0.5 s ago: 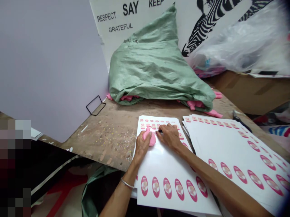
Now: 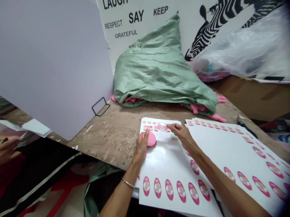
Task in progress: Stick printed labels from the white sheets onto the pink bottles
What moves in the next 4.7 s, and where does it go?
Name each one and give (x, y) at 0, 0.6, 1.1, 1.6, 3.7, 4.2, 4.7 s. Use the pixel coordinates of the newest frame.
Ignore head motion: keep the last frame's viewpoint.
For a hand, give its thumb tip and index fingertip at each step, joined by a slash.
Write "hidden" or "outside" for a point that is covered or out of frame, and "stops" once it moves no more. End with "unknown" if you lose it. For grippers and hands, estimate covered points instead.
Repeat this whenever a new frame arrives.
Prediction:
round pink bottle: (150, 139) (155, 142) (154, 142) (154, 142) hidden hidden hidden
black tweezers: (173, 127) (169, 140) (168, 141) (168, 141) hidden outside (190, 122)
round pink label: (162, 127) (156, 142) (155, 142) (155, 142) hidden hidden hidden
left hand: (148, 130)/(151, 133) (144, 131)/(157, 135) stops
right hand: (167, 126)/(168, 131) (162, 139)/(159, 136) stops

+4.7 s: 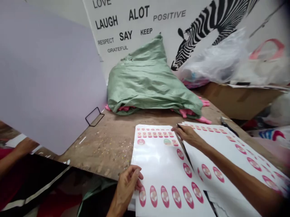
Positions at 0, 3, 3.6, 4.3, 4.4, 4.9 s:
pink bottle: hidden hidden hidden (146, 186) (147, 189) (132, 184)
black tweezers: (179, 127) hidden hidden (164, 181) (187, 180) (192, 200)
white sheet of pink labels: (162, 166) (162, 166) (162, 166) (162, 166) (162, 166) (158, 161)

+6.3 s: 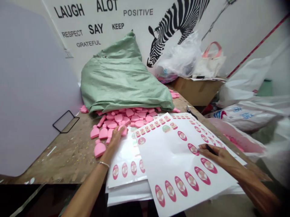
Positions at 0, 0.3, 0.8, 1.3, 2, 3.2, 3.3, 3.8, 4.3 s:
pink bottle: (122, 130) (117, 135) (128, 145) (137, 141) (138, 142) (135, 145) (135, 145) (135, 145) (139, 148)
black tweezers: (210, 149) (212, 154) (177, 155) (151, 139) (151, 141) (150, 144) (150, 144) (150, 144) (146, 142)
white sheet of pink labels: (178, 158) (176, 156) (143, 170) stops
pale green label: (166, 128) (173, 133) (143, 143) (143, 143) hidden (137, 146) (137, 146) (137, 146) (140, 147)
left hand: (126, 126)/(126, 126) (121, 131)/(120, 131) (135, 145)/(133, 144) (142, 139)/(140, 139) (141, 137)/(140, 139) (126, 137)/(141, 140) (125, 137)/(141, 141) (126, 138)/(142, 141) (132, 144)/(137, 143)
right hand: (198, 148)/(199, 150) (199, 153)/(202, 156) (169, 155)/(170, 155) (150, 138)/(150, 140) (147, 140)/(150, 141) (142, 143)/(141, 140) (142, 143)/(141, 140) (142, 143)/(141, 140) (137, 146)/(141, 132)

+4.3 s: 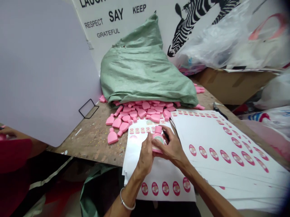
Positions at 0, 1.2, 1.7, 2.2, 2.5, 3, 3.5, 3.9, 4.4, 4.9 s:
pink bottle: hidden hidden (117, 131) (135, 144) (147, 149) (147, 148) (144, 148) stops
black tweezers: (165, 136) (180, 155) (237, 142) (182, 144) (159, 145) (162, 145) (169, 144) (162, 148) stops
white sheet of pink labels: (159, 166) (155, 163) (198, 144) (202, 136) (205, 131) stops
pale green label: hidden hidden hidden hidden hidden hidden (155, 142) (148, 150) stops
left hand: (151, 136)/(155, 136) (119, 136)/(108, 138) (119, 131)/(115, 132) (138, 140)/(137, 140) (151, 144)/(150, 144) (149, 145)/(150, 144) (140, 141)/(148, 144) (136, 140)/(149, 142) stops
right hand: (155, 138)/(160, 125) (172, 157)/(182, 159) (214, 140)/(218, 143) unknown

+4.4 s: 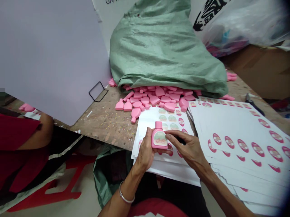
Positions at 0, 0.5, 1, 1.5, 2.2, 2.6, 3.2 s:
pink bottle: (159, 137) (159, 136) (163, 141) hidden hidden hidden hidden
pink bottle: (169, 107) (169, 107) (169, 107) (168, 108) (166, 136) (171, 137) (170, 137)
black tweezers: (179, 139) (179, 139) (173, 130) (180, 131) (187, 132) (188, 134) (194, 136)
left hand: (149, 128)/(163, 129) (150, 127)/(164, 131) (172, 149)/(170, 140) (129, 174)/(131, 164) (171, 130)/(168, 133) (177, 134)/(174, 136) (174, 132)/(173, 134)
right hand: (167, 136)/(165, 134) (167, 136)/(165, 133) (161, 140)/(167, 121) (166, 109)/(171, 103) (185, 132)/(184, 132) (186, 134)/(185, 134) (186, 135)/(190, 135)

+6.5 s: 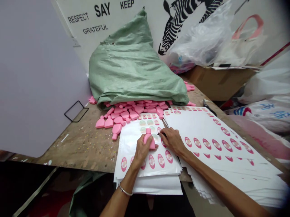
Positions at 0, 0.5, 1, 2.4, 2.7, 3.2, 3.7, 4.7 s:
pink bottle: (149, 140) (150, 140) (147, 139) (145, 141) (146, 148) hidden hidden hidden
pink bottle: (116, 130) (116, 130) (116, 130) (116, 130) (116, 130) (115, 129) (129, 152) (138, 138)
black tweezers: (162, 134) (161, 135) (171, 133) (160, 141) (154, 138) hidden hidden (151, 134)
pale green label: hidden hidden (157, 131) (147, 142) (147, 150) hidden hidden hidden
left hand: (154, 135)/(152, 136) (153, 135)/(153, 136) (143, 132)/(149, 134) (149, 140)/(150, 137) (154, 157)/(151, 146) (104, 203)/(107, 191) (131, 147)/(134, 147) (142, 133)/(141, 135)
right hand: (161, 134)/(160, 135) (158, 135)/(160, 135) (162, 131)/(166, 134) (153, 139)/(152, 139) (146, 146)/(149, 131) (114, 137)/(111, 137) (142, 126)/(140, 128) (148, 135)/(151, 135)

